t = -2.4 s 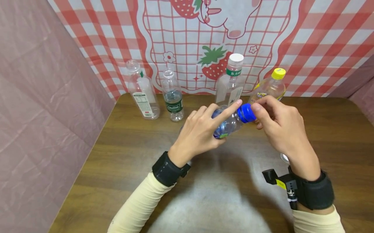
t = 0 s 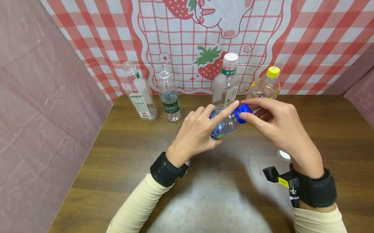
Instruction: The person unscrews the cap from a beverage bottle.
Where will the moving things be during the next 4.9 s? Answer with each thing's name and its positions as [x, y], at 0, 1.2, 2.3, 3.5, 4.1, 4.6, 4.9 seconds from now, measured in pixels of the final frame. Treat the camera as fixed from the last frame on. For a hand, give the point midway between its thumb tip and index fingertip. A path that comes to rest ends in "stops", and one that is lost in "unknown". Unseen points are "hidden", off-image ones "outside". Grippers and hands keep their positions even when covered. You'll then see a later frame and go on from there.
blue plastic bottle: [213, 126] [212, 125] [215, 124] [213, 122] [207, 115] [203, 104] [201, 98]
blue bottle cap: [244, 113] [245, 112] [298, 154] [292, 167] stops
left hand: [234, 123] [233, 123] [233, 122] [227, 116] [219, 108] [210, 94] [206, 88]
right hand: [244, 110] [246, 113] [296, 155] [284, 153] [243, 121] [248, 119] [249, 119]

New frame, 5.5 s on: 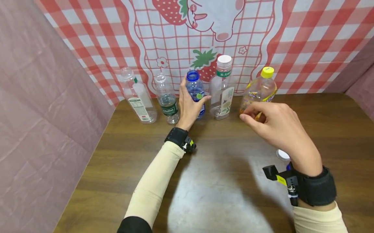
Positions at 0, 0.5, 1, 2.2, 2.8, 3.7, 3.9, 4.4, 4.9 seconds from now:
clear bottle with green neck band: [222, 89] [222, 89] [222, 89] [222, 89] [222, 89] [227, 92] [224, 100] [213, 122] [209, 124]
white bottle cap: [224, 61] [224, 61] [224, 61] [224, 61] [224, 61] [233, 61] [237, 67] [240, 94] [248, 113]
left hand: [202, 86] [201, 87] [202, 86] [233, 90] [233, 83] [233, 89] [232, 97] [223, 119] [224, 128]
right hand: [245, 118] [244, 119] [243, 119] [250, 117] [250, 118] [251, 118] [249, 118] [252, 112] [254, 111]

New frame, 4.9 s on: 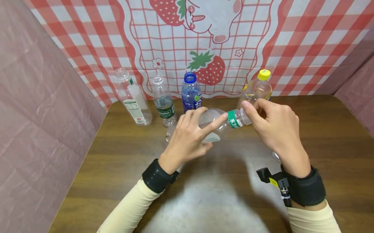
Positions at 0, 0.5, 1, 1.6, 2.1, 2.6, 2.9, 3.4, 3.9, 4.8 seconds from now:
right hand: [253, 113] [252, 115] [247, 116] [257, 107] [250, 115] [246, 111] [250, 104] [251, 113] [246, 111] [250, 110]

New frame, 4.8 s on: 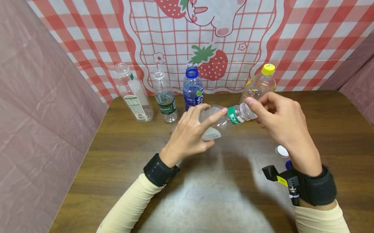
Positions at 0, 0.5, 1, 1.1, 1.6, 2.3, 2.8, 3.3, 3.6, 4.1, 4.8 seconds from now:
clear bottle with green neck band: [210, 124] [209, 125] [209, 125] [209, 125] [209, 124] [208, 123] [210, 123] [210, 124] [210, 123] [208, 122] [216, 116]
white bottle cap: [249, 111] [248, 108] [248, 108] [248, 108] [248, 107] [264, 107] [305, 161] [314, 170] stops
left hand: [223, 126] [222, 126] [222, 126] [222, 125] [221, 124] [221, 123] [221, 123] [222, 124] [221, 123] [218, 120] [226, 111]
right hand: [254, 106] [249, 107] [249, 104] [250, 104] [248, 107] [264, 111] [302, 160] [310, 169] [311, 168] [279, 139] [263, 123]

